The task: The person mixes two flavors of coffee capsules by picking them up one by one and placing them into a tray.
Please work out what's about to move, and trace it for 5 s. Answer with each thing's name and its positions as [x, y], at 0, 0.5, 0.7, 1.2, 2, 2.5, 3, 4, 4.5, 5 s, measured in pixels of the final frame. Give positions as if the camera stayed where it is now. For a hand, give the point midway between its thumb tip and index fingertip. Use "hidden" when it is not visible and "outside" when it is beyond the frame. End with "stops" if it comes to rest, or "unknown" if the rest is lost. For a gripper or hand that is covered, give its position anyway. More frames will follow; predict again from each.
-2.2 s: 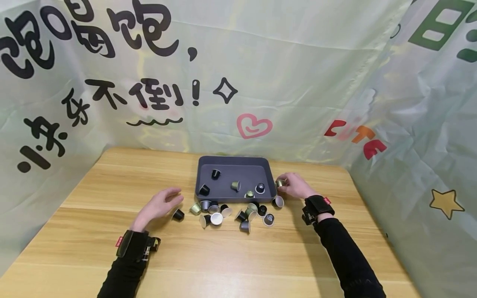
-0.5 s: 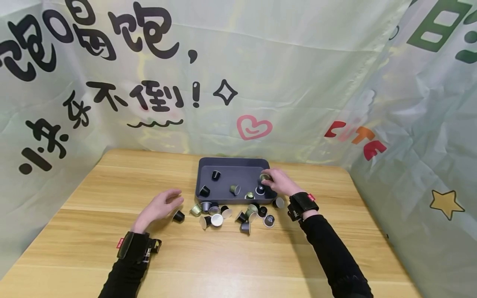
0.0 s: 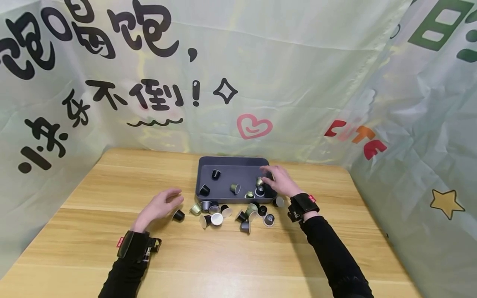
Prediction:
black coffee capsule: [179, 216] [179, 216] [179, 216] [179, 216] [179, 216] [180, 215] [179, 215] [176, 212] [176, 207] [179, 201]
right hand: [265, 175] [274, 176] [278, 178] [283, 183] [287, 190] [288, 193] [289, 195] [287, 198] unknown

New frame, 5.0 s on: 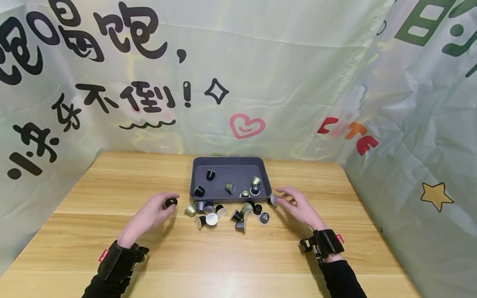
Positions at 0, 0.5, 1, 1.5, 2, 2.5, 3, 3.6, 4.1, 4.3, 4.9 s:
black coffee capsule: [171, 202] [177, 194] [187, 186] [202, 185] [211, 185] [223, 193] stops
left hand: [180, 202] [186, 194] [195, 187] [211, 186] [219, 186] [221, 186] [206, 185] [201, 187] stops

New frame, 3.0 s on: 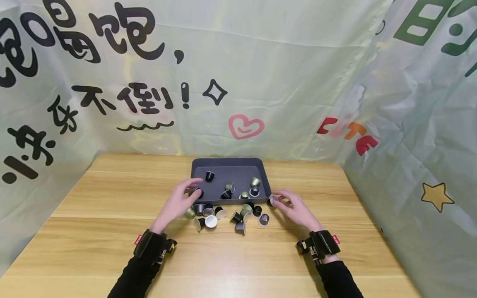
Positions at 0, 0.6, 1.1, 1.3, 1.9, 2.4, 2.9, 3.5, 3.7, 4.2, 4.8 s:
black coffee capsule: [272, 201] [272, 201] [272, 201] [273, 200] [273, 200] [274, 199] [275, 197] [277, 191] [275, 189] [266, 186] [255, 179]
right hand: [276, 199] [276, 199] [274, 198] [273, 198] [273, 199] [275, 200] [277, 198] [278, 192] [276, 191] [267, 188] [255, 181]

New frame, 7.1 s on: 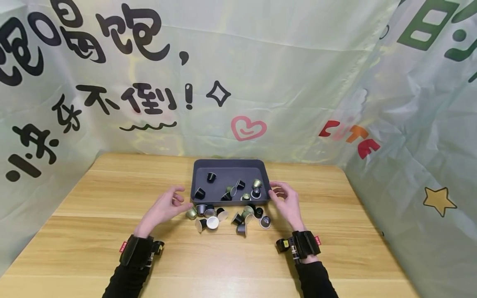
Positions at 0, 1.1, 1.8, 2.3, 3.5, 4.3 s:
left hand: [191, 199] [197, 213] [197, 215] [196, 216] [192, 219] [191, 216]

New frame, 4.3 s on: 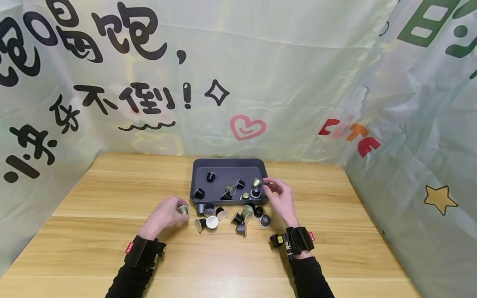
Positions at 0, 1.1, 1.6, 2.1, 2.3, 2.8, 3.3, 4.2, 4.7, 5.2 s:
olive green coffee capsule: [183, 210] [180, 196] [183, 192] [197, 186] [204, 187] [219, 191] stops
left hand: [191, 216] [187, 197] [189, 191] [204, 185] [210, 185] [198, 184] [192, 185] [192, 185] unknown
right hand: [268, 184] [269, 184] [270, 185] [271, 191] [270, 193] [272, 203] [268, 214] [267, 219] [266, 223] [267, 224]

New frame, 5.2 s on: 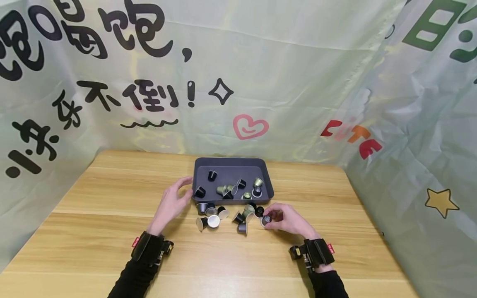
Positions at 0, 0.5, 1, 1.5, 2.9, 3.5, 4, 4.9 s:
purple-gray coffee capsule: [266, 220] [267, 219] [268, 216] [268, 213] [262, 188] [258, 179] [253, 176] [248, 178]
right hand: [269, 223] [270, 222] [270, 219] [270, 215] [265, 189] [261, 178] [256, 174] [271, 184]

